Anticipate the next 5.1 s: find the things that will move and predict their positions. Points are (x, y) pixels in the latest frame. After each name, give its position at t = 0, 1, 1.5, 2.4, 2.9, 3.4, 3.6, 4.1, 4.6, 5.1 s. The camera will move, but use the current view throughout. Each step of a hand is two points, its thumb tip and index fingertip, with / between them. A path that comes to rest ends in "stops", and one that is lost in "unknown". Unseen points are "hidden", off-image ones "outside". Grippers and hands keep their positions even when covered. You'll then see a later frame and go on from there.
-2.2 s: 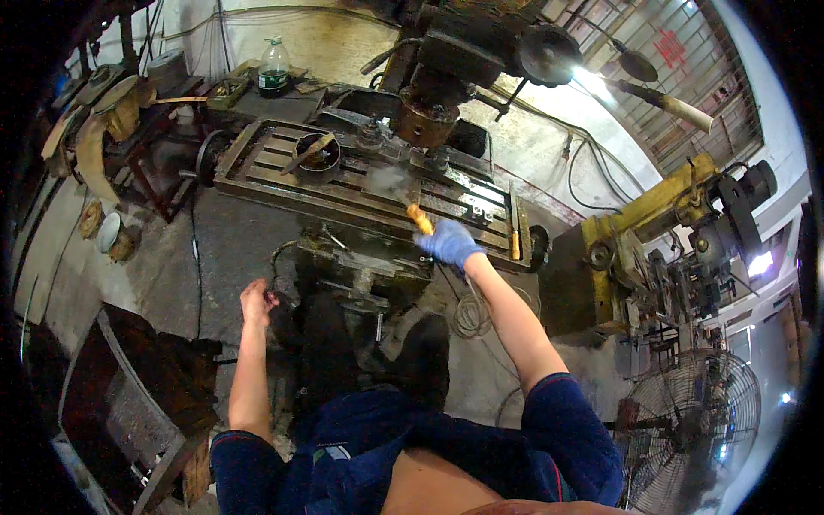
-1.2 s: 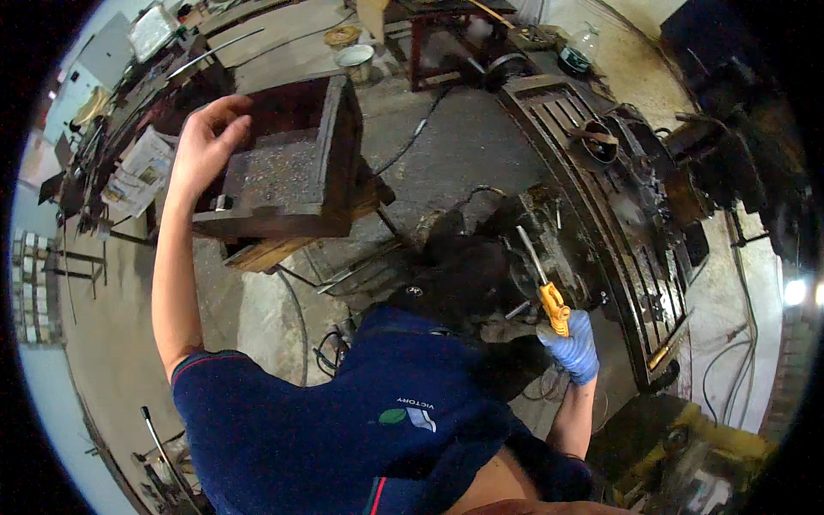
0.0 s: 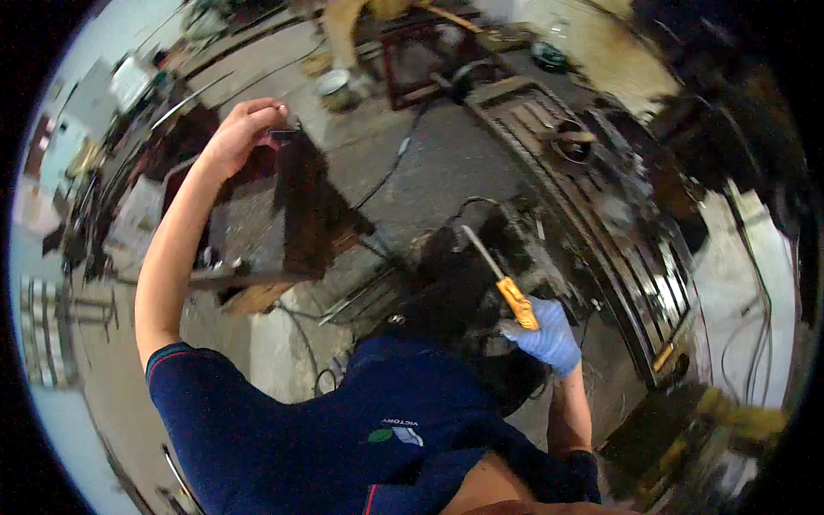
yellow air blow gun: (516, 301) (629, 301) (606, 308) stops
long machine feed lever: hidden hidden hidden hidden hidden (790, 349) (783, 350) (776, 353) (767, 347) (766, 352)
small square metal block: (279, 134) (623, 196) (638, 209) (639, 202) (636, 203) (640, 204) (640, 205) (653, 213) stops
left hand: (279, 110)/(287, 115) (613, 202)/(614, 198) (613, 205)/(631, 203) (627, 202)/(627, 189) (626, 203)/(622, 189) (628, 204)/(624, 191) (629, 204)/(623, 191) (606, 191)/(608, 178) (414, 90)/(420, 77) (224, 151)/(219, 139)
right hand: (503, 329)/(507, 310) (610, 300)/(612, 297) (599, 317)/(607, 314) (744, 370)/(756, 362) unknown

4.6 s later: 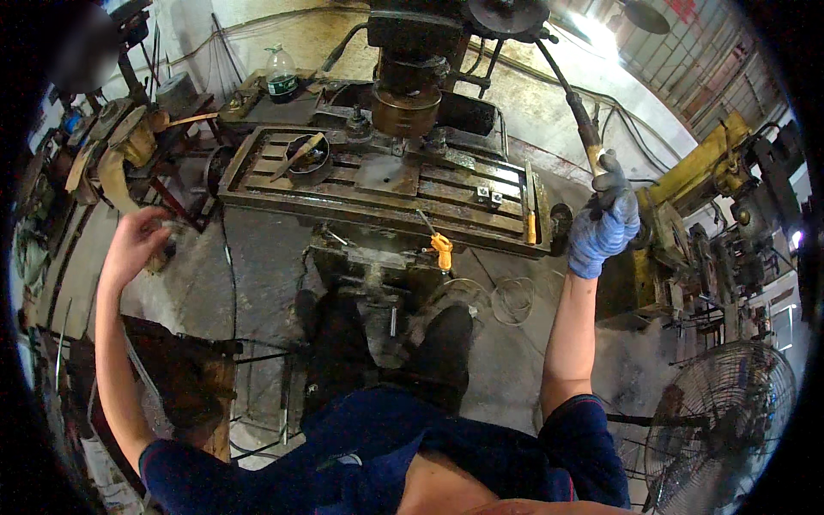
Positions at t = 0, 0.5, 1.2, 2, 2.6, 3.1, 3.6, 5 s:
yellow air blow gun: (442, 247) (442, 247) (442, 247) (442, 247) (444, 245) (483, 231) (415, 181) (441, 246)
long machine feed lever: (588, 134) (592, 140) (601, 124) (647, 80) (650, 49) stops
small square metal block: hidden hidden hidden (98, 384) (258, 265) (275, 273) (275, 284) (390, 158)
left hand: (164, 233)/(163, 219) (106, 372)/(97, 365) (166, 466)/(161, 463) (97, 392)/(93, 386) (238, 267)/(247, 252) (269, 269)/(266, 267) (270, 281)/(266, 281) (389, 167)/(389, 159)
right hand: (627, 192)/(602, 198) (623, 200)/(598, 199) (656, 179)/(630, 179) (702, 150)/(699, 119) (452, 264)/(452, 259) (464, 238)/(478, 230) (417, 197)/(437, 199) (449, 255)/(459, 251)

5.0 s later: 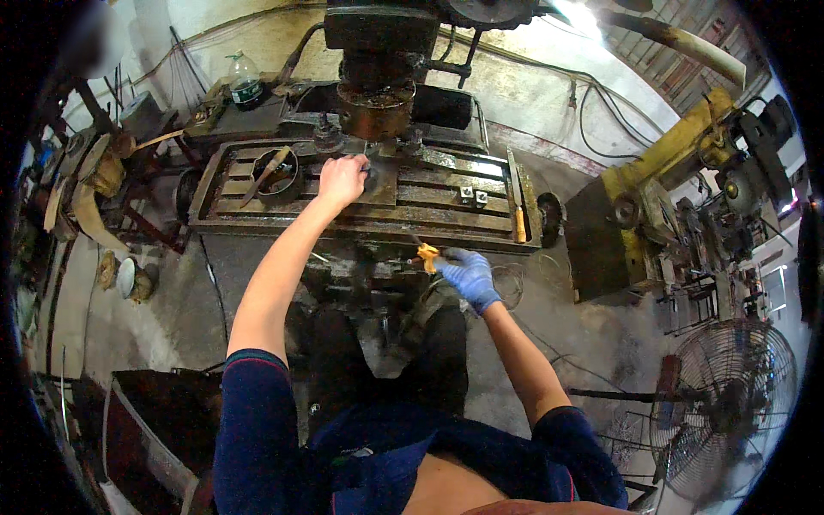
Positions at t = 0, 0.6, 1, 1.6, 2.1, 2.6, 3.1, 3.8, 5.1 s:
long machine feed lever: (685, 42) (667, 25) (604, 118) (605, 118) (610, 121) (603, 126) (589, 131) (585, 138) hidden
wooden-handled oil brush: (266, 174) (266, 174) (266, 174) (270, 169) (313, 161) (357, 157) (349, 168) (354, 178) (338, 159)
small square metal block: (364, 165) (371, 149) (377, 149) (372, 152) (372, 152) hidden hidden hidden hidden
left hand: (364, 174)/(363, 164) (371, 157)/(357, 150) (377, 157)/(362, 152) (261, 182)/(249, 157) (289, 176)/(289, 169) (342, 158)/(343, 153) (327, 175)/(329, 169) (332, 189)/(333, 183) (326, 170)/(327, 161)
right hand: (437, 262)/(446, 255) (756, 103)/(739, 58) (693, 209)/(655, 170) (674, 188)/(647, 159) (677, 188)/(648, 165) (665, 197)/(635, 180) (646, 204)/(615, 198) (631, 205)/(604, 201) (732, 69)/(711, 50)

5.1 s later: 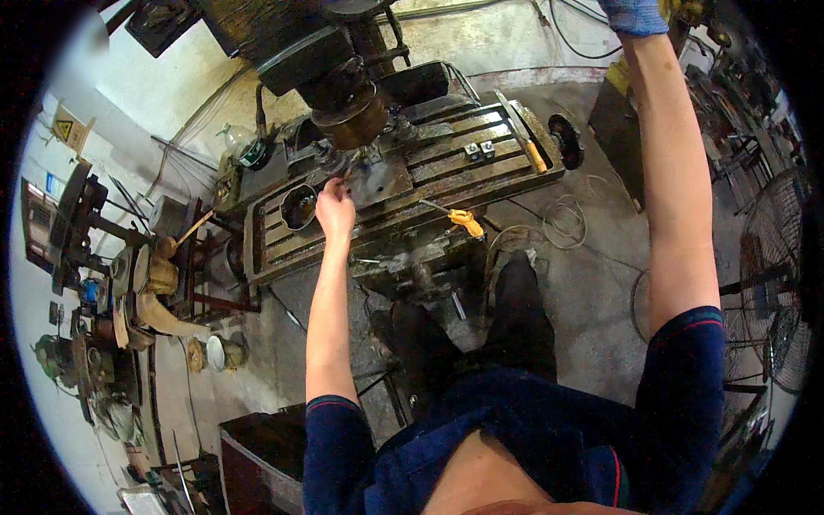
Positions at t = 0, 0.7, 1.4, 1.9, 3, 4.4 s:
yellow air blow gun: (465, 221) (463, 219) (419, 202) (409, 200) (419, 290) (417, 323)
wooden-handled oil brush: (346, 175) (288, 207) (289, 216) stops
left hand: (341, 188)/(339, 180) (294, 229)/(286, 219) (268, 237)/(264, 233) (278, 251)/(274, 246) (362, 235)/(362, 239) (322, 514)/(315, 508)

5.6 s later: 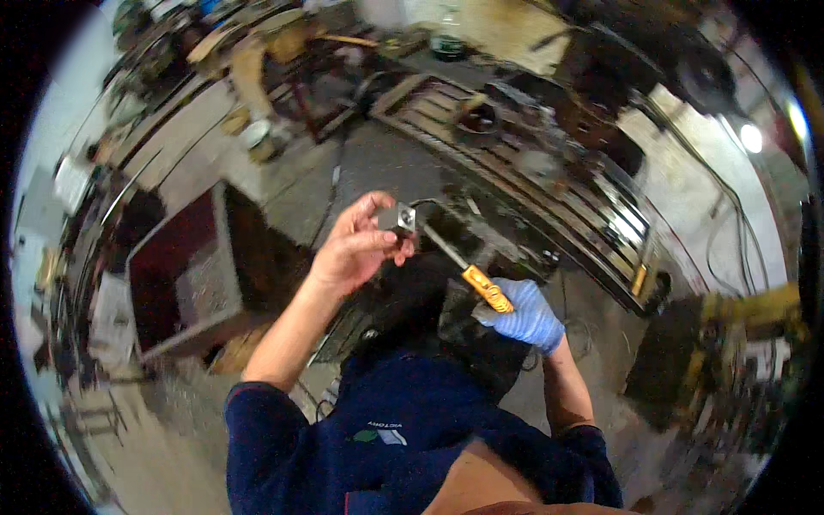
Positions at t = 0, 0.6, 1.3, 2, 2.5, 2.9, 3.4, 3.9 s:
yellow air blow gun: (487, 288) (520, 308) (562, 255) stops
small square metal block: (399, 219) (456, 236) (519, 162) (549, 155) (559, 149) stops
left hand: (392, 238)/(392, 204) (466, 221)/(458, 228) (528, 170)/(510, 167) (543, 163)/(543, 156) (552, 155)/(547, 143) (554, 155)/(545, 142) (553, 154)/(544, 142) (544, 154)/(542, 141)
right hand: (478, 317)/(481, 293) (518, 325)/(535, 324) (554, 260)/(561, 262) (582, 338)/(585, 337) (653, 315)/(660, 306) unknown

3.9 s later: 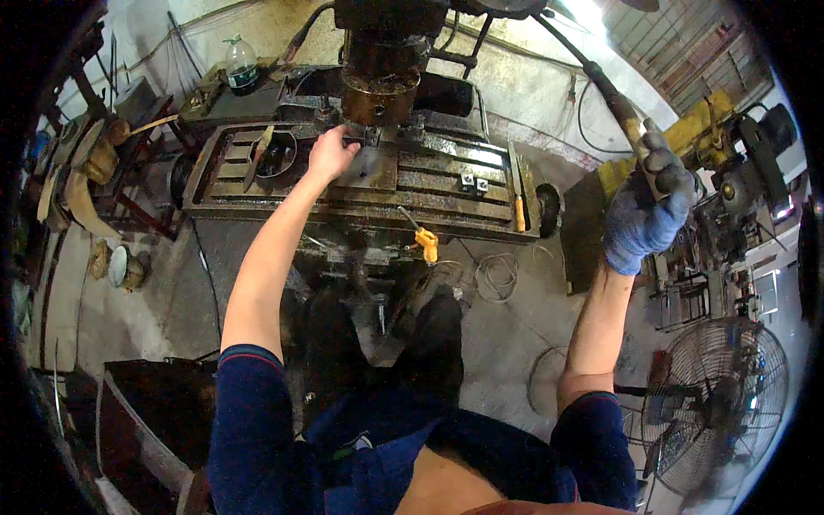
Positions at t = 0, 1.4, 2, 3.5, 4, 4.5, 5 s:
long machine feed lever: (622, 112) (614, 107) (601, 120) (615, 104) (632, 82) (644, 43) (682, 40)
small square metal block: hidden hidden hidden hidden hidden (115, 321) (315, 227)
left hand: (358, 145)/(350, 133) (359, 140)/(349, 128) (219, 235)/(227, 208) (166, 476)/(164, 479) (147, 479)/(145, 479) (92, 342)/(97, 316) (295, 225)/(309, 215)
right hand: (678, 171)/(660, 159) (673, 168)/(648, 161) (647, 182)/(625, 164) (667, 182)/(642, 165) (700, 131)/(673, 128) (694, 69)/(706, 49) (497, 244)/(498, 236)

